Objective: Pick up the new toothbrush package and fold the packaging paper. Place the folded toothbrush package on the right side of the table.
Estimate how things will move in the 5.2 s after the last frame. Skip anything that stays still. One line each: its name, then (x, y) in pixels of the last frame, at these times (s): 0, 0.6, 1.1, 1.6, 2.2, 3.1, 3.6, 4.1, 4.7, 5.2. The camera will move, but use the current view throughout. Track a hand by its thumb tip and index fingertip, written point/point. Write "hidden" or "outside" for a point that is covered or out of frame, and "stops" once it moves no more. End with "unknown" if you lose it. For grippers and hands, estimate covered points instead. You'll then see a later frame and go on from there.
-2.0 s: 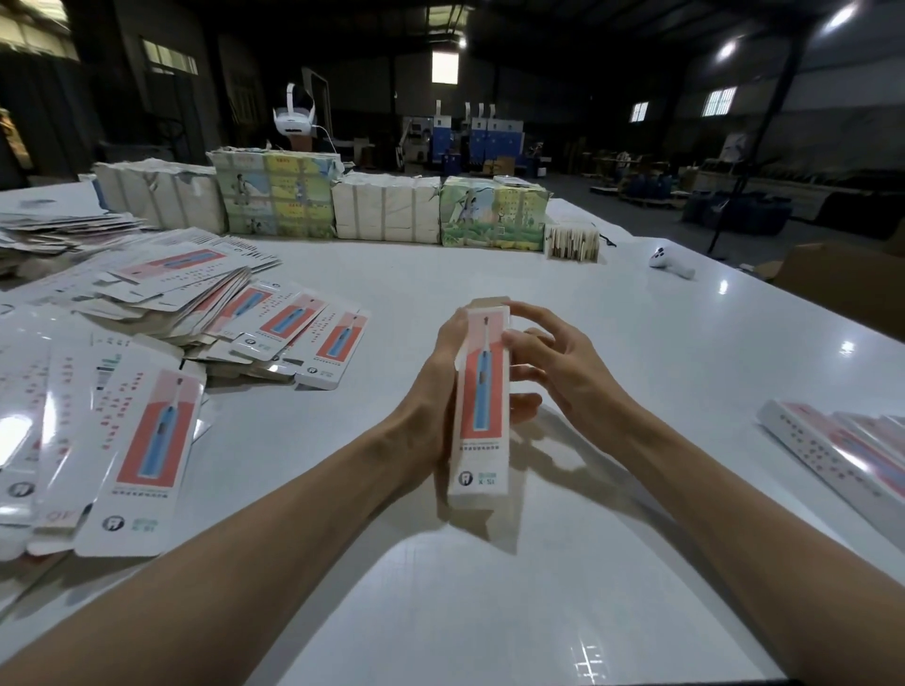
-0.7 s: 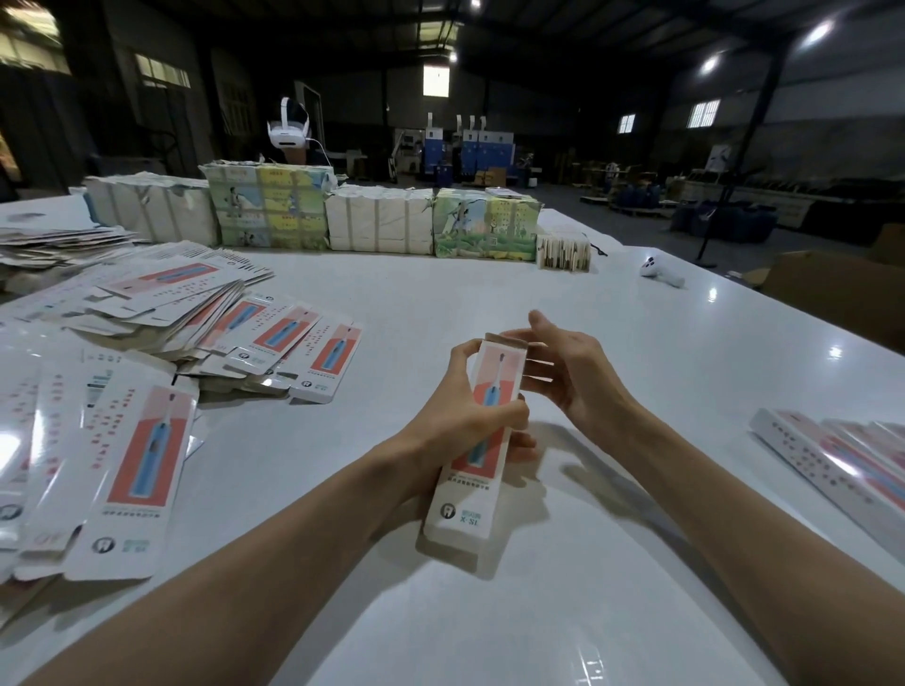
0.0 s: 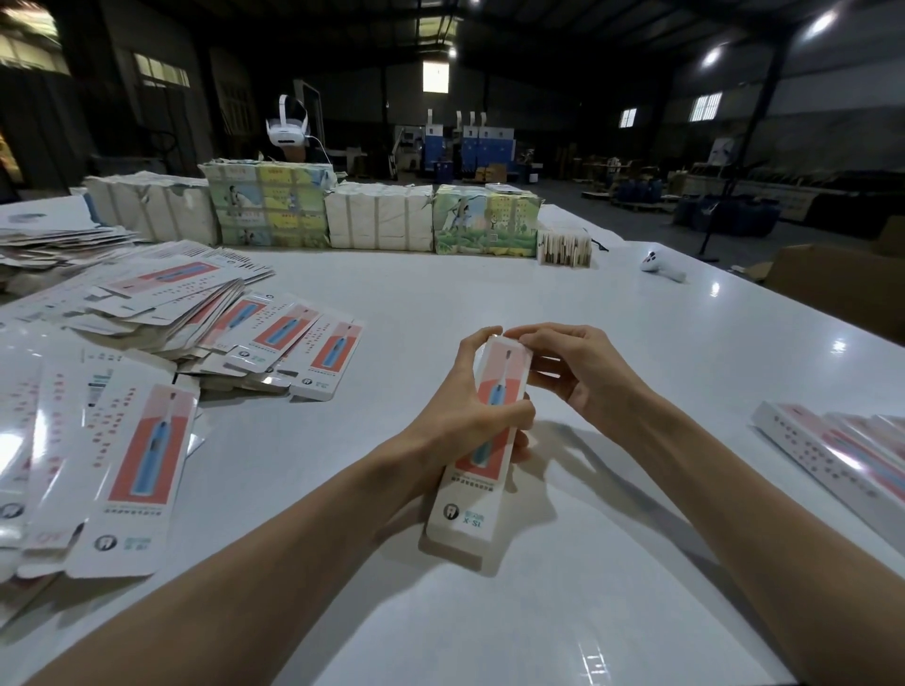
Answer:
white and pink toothbrush package: (482, 438) (473, 435) (490, 423) (488, 402) (778, 462) (815, 455) stops
white and pink toothbrush package: (325, 356) (325, 356) (325, 356) (325, 356) (325, 356) (325, 356) (348, 340) (352, 367) (471, 376) (470, 410)
left hand: (533, 412)/(501, 333) (519, 400)/(481, 338) (485, 343)/(496, 361) (442, 316)/(479, 346) (537, 434)/(553, 439) (485, 384)/(503, 385) (340, 334)/(313, 328) (373, 352)/(318, 353) (477, 361)/(471, 341) (457, 322)/(501, 350)
right hand: (526, 340)/(506, 340) (509, 341)/(501, 341) (508, 338)/(507, 330) (455, 399)/(469, 357) (734, 464)/(756, 419) (524, 366)/(524, 374) (523, 374)/(512, 377) (527, 375)/(512, 377) (528, 367)/(513, 373) (488, 320)/(484, 297)

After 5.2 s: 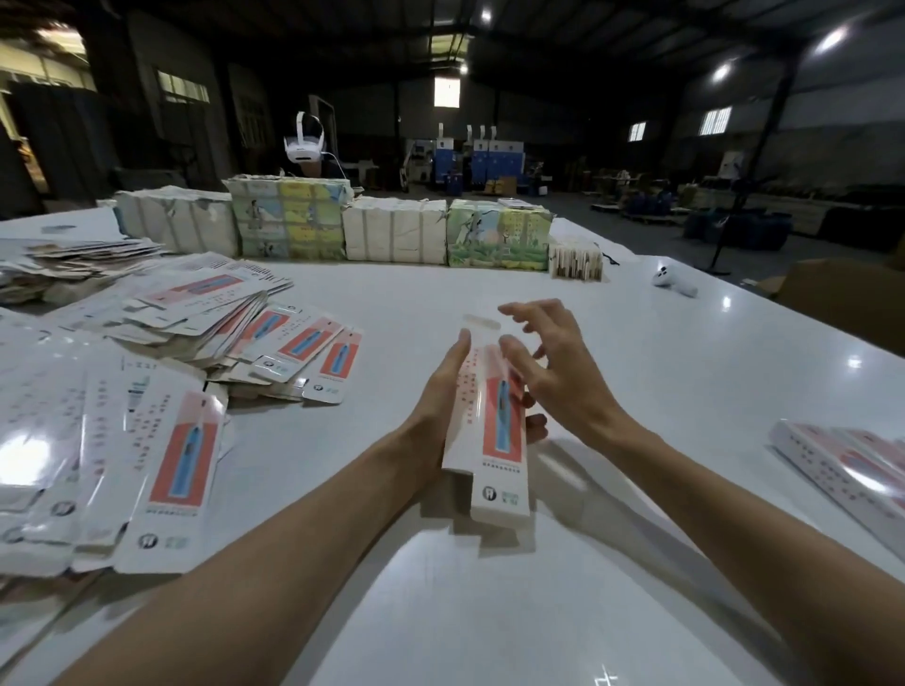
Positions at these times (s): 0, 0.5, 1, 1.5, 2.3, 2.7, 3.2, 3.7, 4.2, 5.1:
white and pink toothbrush package: (489, 421) (494, 430) (471, 413) (482, 416) (485, 430) (495, 443) (498, 447) (496, 449) (482, 440) (476, 385)
left hand: (475, 337)/(518, 364) (483, 343)/(530, 387) (473, 339)/(506, 388) (463, 340)/(463, 324) (527, 402)/(483, 329) (547, 422)/(512, 350) (546, 427)/(512, 342) (545, 427)/(514, 337) (526, 412)/(492, 338) (486, 341)/(484, 352)
right hand: (506, 335)/(502, 312) (518, 335)/(518, 345) (511, 341)/(517, 328) (509, 346)/(515, 323) (510, 346)/(500, 336) (537, 345)/(526, 336) (538, 335)/(529, 337) (540, 343)/(522, 344) (517, 346)/(513, 350) (469, 392)/(479, 370)

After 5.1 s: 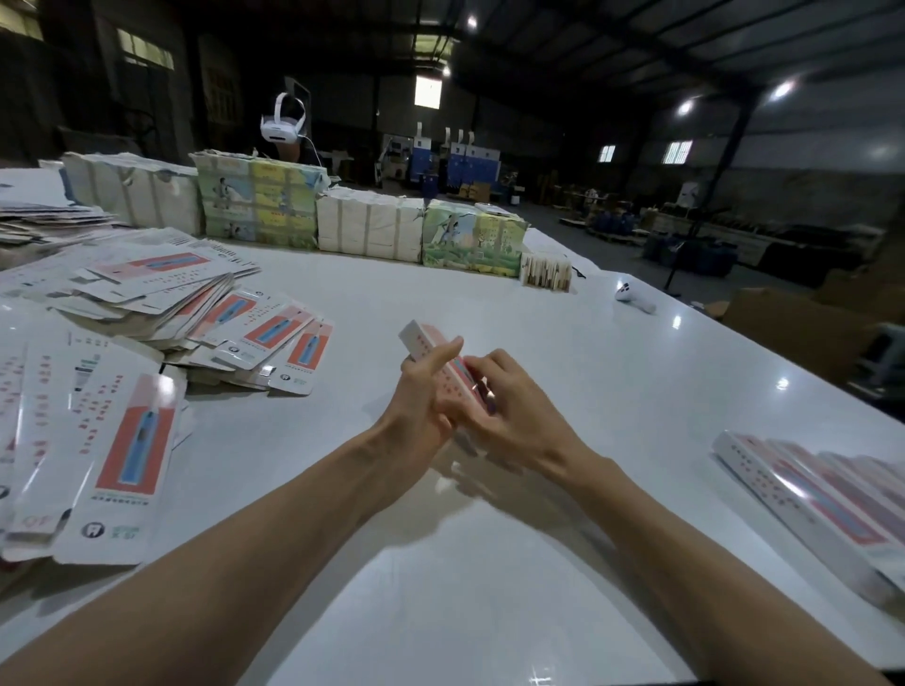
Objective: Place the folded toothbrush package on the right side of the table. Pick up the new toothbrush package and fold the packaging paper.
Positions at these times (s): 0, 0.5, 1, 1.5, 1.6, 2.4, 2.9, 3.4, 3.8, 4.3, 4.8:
white and pink toothbrush package: (452, 382) (647, 430) (773, 485) (761, 482) stops
white and pink toothbrush package: (263, 335) (263, 335) (263, 335) (263, 335) (263, 335) (276, 332) (392, 329) (483, 419) (490, 439) (477, 448) (448, 424)
left hand: (465, 339)/(459, 351) (499, 430)/(513, 430) (503, 433)/(513, 428) (475, 406)/(493, 409) (456, 384)/(466, 382) (291, 330)/(233, 284) (402, 315)/(403, 315) (497, 400)/(493, 387) (508, 424)/(498, 408) (472, 348)/(510, 396) (448, 345)/(484, 377)
right hand: (444, 389)/(453, 368) (621, 449)/(640, 406) (757, 502)/(788, 474) (520, 375)/(517, 375) (509, 386)/(504, 380) (512, 387)/(499, 389) (518, 384)/(503, 387) (516, 353)/(511, 340) (495, 362)/(489, 356) (508, 350)/(498, 364) (485, 358)/(488, 339)

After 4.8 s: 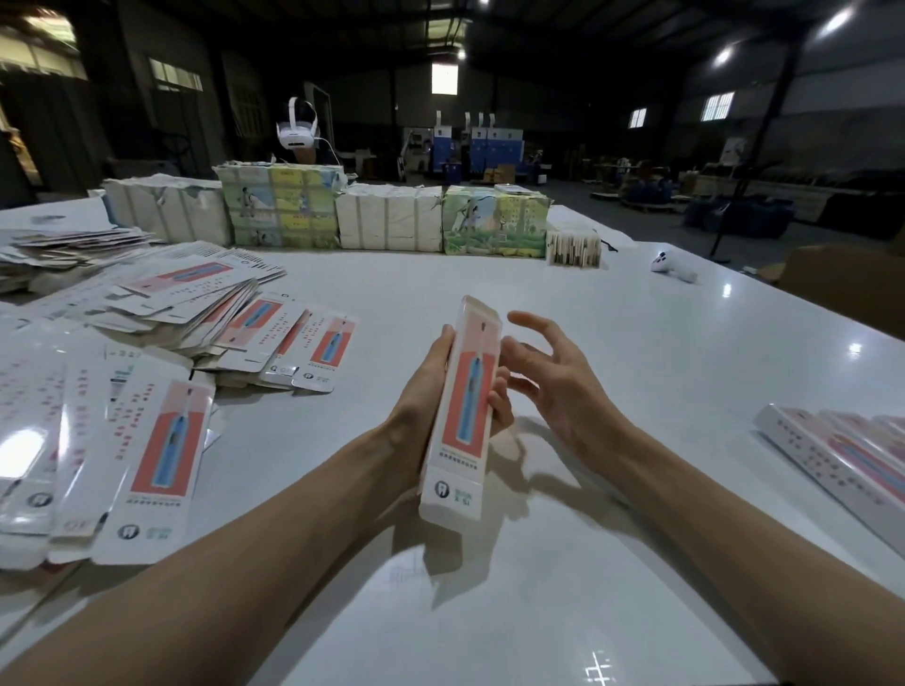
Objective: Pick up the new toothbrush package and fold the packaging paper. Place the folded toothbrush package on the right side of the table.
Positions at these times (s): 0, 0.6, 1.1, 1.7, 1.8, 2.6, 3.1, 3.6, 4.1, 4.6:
white and pink toothbrush package: (464, 413) (484, 421) (477, 436) (486, 446) (487, 447) (492, 452) (474, 439) (483, 437) (474, 405) (611, 394)
left hand: (462, 332)/(501, 363) (465, 334)/(481, 332) (521, 399)/(478, 343) (541, 411)/(502, 354) (540, 413)/(500, 349) (548, 421)/(504, 330) (523, 405)/(480, 333) (528, 393)/(473, 340) (470, 340)/(500, 360) (526, 415)/(540, 412)
right hand: (500, 343)/(505, 323) (503, 338)/(504, 322) (503, 345)/(495, 348) (533, 344)/(509, 342) (535, 329)/(510, 340) (538, 345)/(520, 347) (509, 348)/(503, 335) (509, 345)/(500, 335) (456, 402)/(488, 387) (594, 429)/(618, 387)

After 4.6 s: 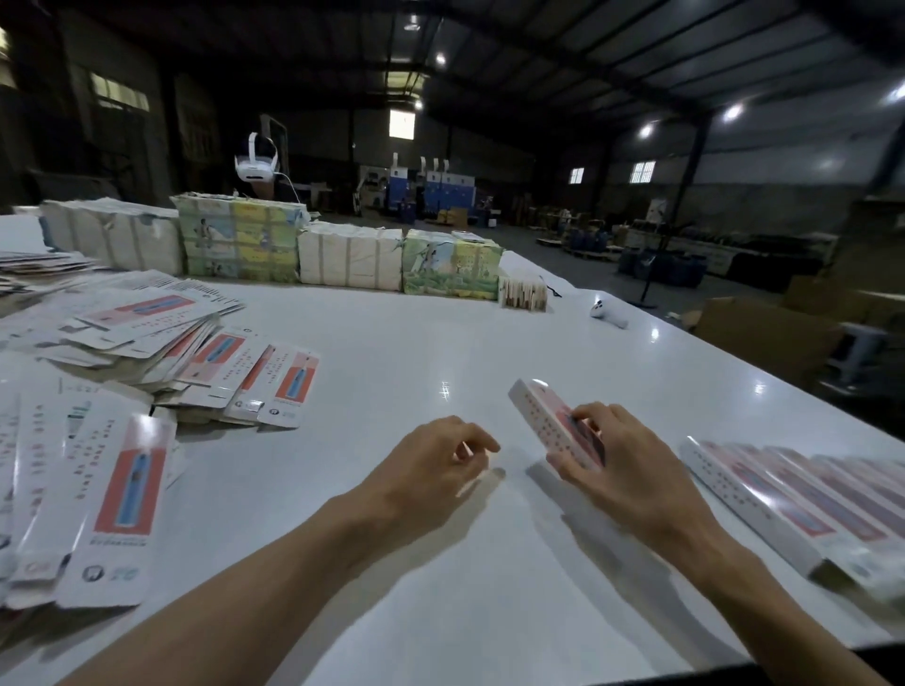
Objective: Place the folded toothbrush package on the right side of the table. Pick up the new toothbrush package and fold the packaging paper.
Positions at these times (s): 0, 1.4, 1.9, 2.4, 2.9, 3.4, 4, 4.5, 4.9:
white and pink toothbrush package: (560, 429) hidden hidden hidden (733, 476) stops
white and pink toothbrush package: (117, 501) (117, 501) (119, 518) (245, 436) (457, 440) (456, 444) (449, 442) (453, 445) (461, 449)
left hand: (486, 448)/(498, 445) (353, 403)/(337, 402) (176, 477)/(73, 432) (288, 404)/(276, 400) (431, 365)/(467, 397) (436, 371)/(466, 406) (461, 372)/(484, 417) (440, 379)/(448, 379) (451, 373)/(466, 368)
right hand: (546, 459)/(566, 422) (485, 418)/(481, 424) (485, 423)/(480, 435) (484, 425)/(478, 437) (508, 388)/(503, 383) (470, 373)/(464, 367) (479, 370)/(479, 350) (477, 375)/(484, 361) (479, 373)/(485, 363)

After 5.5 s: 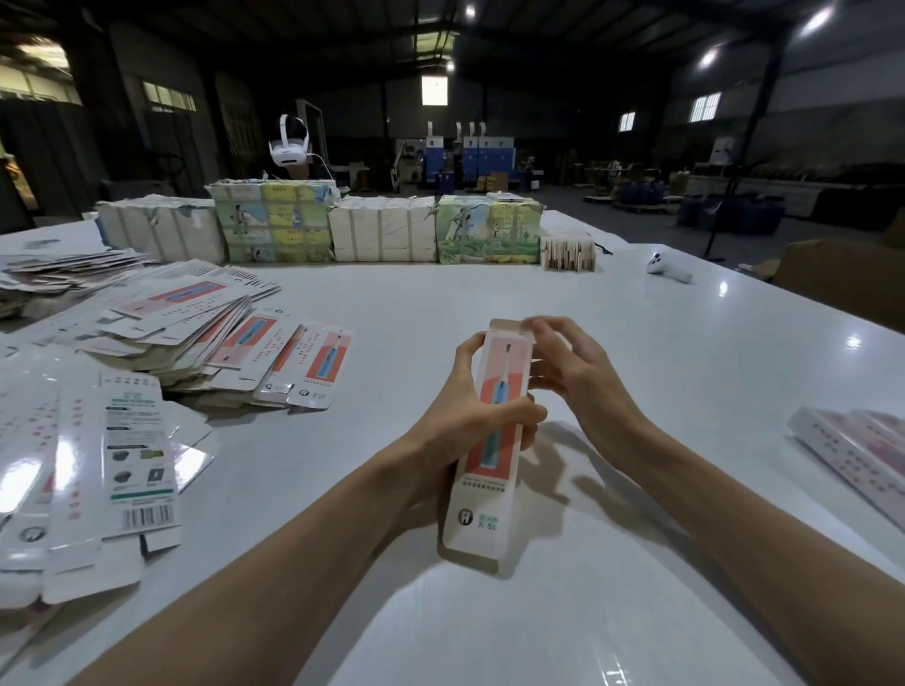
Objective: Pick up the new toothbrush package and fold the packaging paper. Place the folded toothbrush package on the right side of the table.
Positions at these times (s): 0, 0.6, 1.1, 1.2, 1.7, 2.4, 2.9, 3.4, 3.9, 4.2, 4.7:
white and pink toothbrush package: (491, 438) (495, 449) (499, 453) (498, 456) (495, 455) (494, 452) (495, 434) (489, 411) (637, 386) (765, 454) (871, 454)
left hand: (546, 407)/(497, 335) (549, 421)/(512, 347) (552, 428)/(510, 338) (553, 429)/(516, 333) (549, 425)/(512, 336) (540, 417)/(499, 345) (522, 392)/(502, 385) (455, 336)/(480, 355) (534, 414)/(550, 418) (537, 434)/(555, 435) (538, 434)/(555, 434)
right hand: (535, 326)/(520, 330) (550, 336)/(523, 339) (542, 342)/(530, 344) (544, 343)/(531, 346) (545, 349)/(523, 346) (527, 349)/(515, 346) (531, 340)/(525, 338) (477, 381)/(484, 391) (612, 425)/(650, 374) (764, 479)/(785, 456) (885, 490)/outside

